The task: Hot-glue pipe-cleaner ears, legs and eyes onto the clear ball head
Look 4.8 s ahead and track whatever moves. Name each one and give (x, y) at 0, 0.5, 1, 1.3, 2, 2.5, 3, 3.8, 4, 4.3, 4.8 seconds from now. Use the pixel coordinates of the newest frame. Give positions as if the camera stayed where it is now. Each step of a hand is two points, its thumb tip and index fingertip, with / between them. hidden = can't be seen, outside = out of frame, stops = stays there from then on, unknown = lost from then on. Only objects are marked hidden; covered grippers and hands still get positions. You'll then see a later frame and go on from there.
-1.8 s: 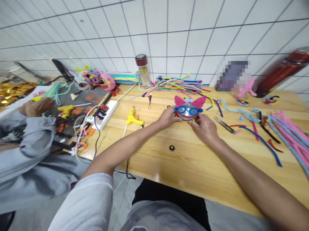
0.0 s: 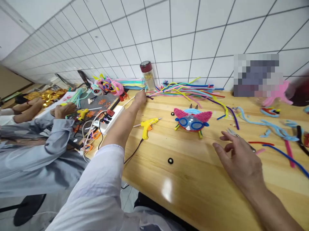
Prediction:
yellow hot glue gun: (147, 124) (150, 125) (153, 108) stops
black pipe-cleaner eye ring: (170, 160) (170, 160) (170, 160) (170, 160) (170, 160) (170, 160) (170, 160) (177, 157) stops
left hand: (146, 96)/(145, 94) (152, 129)/(143, 129) (150, 116)/(148, 116) (151, 115)/(148, 115) (171, 96)/(170, 98) (164, 93)/(165, 97) (168, 168)/(169, 157) (174, 158)/(177, 156) (175, 159)/(177, 156) (176, 159)/(177, 158) (174, 163)/(177, 158)
right hand: (216, 142)/(220, 132) (216, 142)/(218, 133) (205, 146)/(204, 138) (194, 149)/(192, 141) (197, 148)/(194, 141) (203, 148)/(200, 142) (197, 151)/(193, 145) (183, 164)/(179, 159) (180, 164)/(175, 159) (180, 165)/(171, 157) (179, 165)/(171, 157)

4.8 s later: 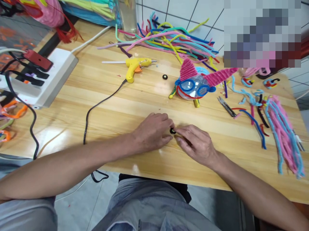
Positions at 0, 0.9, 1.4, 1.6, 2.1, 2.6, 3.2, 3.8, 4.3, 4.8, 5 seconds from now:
black pipe-cleaner eye ring: (173, 131) (173, 132) (173, 133) (173, 134) (174, 134) (174, 133) (174, 133) (175, 134) (231, 106) (214, 89) (214, 90)
left hand: (170, 135)/(171, 130) (169, 133)/(173, 130) (169, 133)/(172, 131) (170, 133)/(172, 131) (168, 132)/(171, 132) (168, 132)/(170, 132) (169, 132)/(171, 132) (166, 127)/(170, 127) (170, 127)/(169, 128) stops
right hand: (178, 137)/(171, 131) (178, 137)/(170, 133) (178, 137)/(172, 134) (178, 136)/(172, 135) (176, 137)/(173, 135) (178, 137)/(176, 137) (178, 135)/(177, 136) (174, 135)/(173, 132) (228, 108)/(226, 107) (213, 91)/(209, 90) (241, 87)/(235, 83)

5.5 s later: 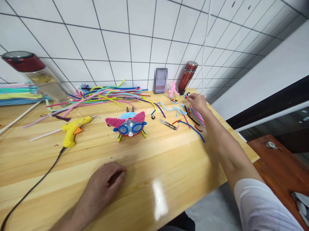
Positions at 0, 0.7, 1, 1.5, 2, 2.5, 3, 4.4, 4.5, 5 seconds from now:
black pipe-cleaner eye ring: (110, 124) (110, 124) (110, 124) (110, 124) (109, 125) (114, 145) (121, 174) stops
left hand: (124, 171)/(125, 173) (124, 170)/(124, 176) (124, 170)/(124, 176) (104, 153)/(109, 155) (109, 126)/(110, 124) (104, 142)/(105, 143) (117, 181)/(118, 167) (111, 166)/(106, 171) (119, 167)/(117, 172) (117, 164)/(114, 174)
right hand: (188, 99)/(187, 98) (186, 101)/(181, 100) (176, 111)/(174, 112) (165, 122)/(165, 121) (164, 127)/(162, 126) (164, 126)/(162, 125) (161, 128)/(159, 127) (176, 117)/(174, 121) (189, 108)/(188, 113) (183, 100)/(180, 101)

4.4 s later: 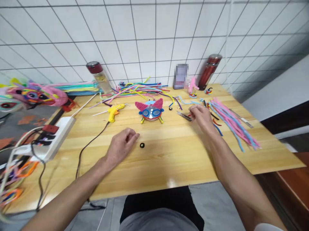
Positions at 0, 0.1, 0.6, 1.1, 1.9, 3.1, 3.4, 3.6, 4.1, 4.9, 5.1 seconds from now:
yellow hot glue gun: (114, 111) (114, 111) (114, 111) (114, 111) (114, 111) (113, 110) (114, 109) (116, 109) (114, 108) (122, 124) (118, 122)
left hand: (137, 134)/(133, 138) (142, 137)/(140, 142) (140, 136)/(137, 145) (142, 140)/(140, 147) (140, 135)/(138, 142) (112, 113)/(107, 114) (116, 112)/(112, 116) (115, 112)/(113, 115) (112, 110)/(111, 114) (122, 133)/(121, 137) (120, 132)/(120, 134)
right hand: (191, 107)/(190, 111) (206, 98)/(205, 103) (203, 94)/(200, 95) (194, 95)/(195, 96) (164, 133)/(162, 134) (163, 122)/(164, 117) (158, 121)/(161, 109) (157, 121)/(159, 109) (159, 122)/(162, 110) (152, 147)/(151, 141) (145, 147)/(145, 143)

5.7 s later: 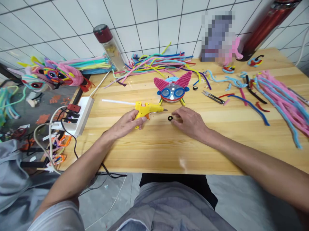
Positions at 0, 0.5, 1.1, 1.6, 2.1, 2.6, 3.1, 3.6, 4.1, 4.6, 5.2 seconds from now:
yellow hot glue gun: (144, 109) (151, 114) (151, 113) (144, 107) (141, 109) (141, 109) (142, 110) (141, 111) (146, 112) (150, 113) (154, 114)
left hand: (148, 118)/(147, 120) (151, 121)/(150, 119) (153, 121)/(148, 123) (151, 115)/(144, 122) (151, 116)/(148, 119) (151, 116)/(150, 119) (152, 116)/(150, 119) (151, 117)/(149, 120) (153, 121)/(151, 122) (153, 121)/(148, 124) (157, 123)/(151, 125)
right hand: (174, 119)/(173, 116) (185, 117)/(182, 114) (185, 118)/(183, 115) (176, 120)/(174, 120) (171, 115)/(171, 117) (175, 117)/(175, 119) (174, 120)/(172, 118) (172, 121)/(173, 122) (184, 118)/(182, 121) (187, 116)/(183, 120) (187, 115)/(185, 118)

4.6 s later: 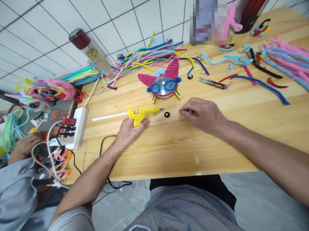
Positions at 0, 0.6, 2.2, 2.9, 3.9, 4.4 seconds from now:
yellow hot glue gun: (140, 115) (142, 116) (141, 118) (97, 92) (110, 96) (109, 98)
left hand: (147, 123)/(143, 126) (152, 124)/(146, 127) (149, 124)/(145, 127) (100, 98)/(114, 111) (115, 102)/(105, 103) (167, 122)/(166, 112)
right hand: (183, 111)/(181, 115) (184, 109)/(182, 113) (183, 110)/(181, 113) (186, 106)/(184, 110) (188, 104)/(186, 109) (189, 113)/(186, 115)

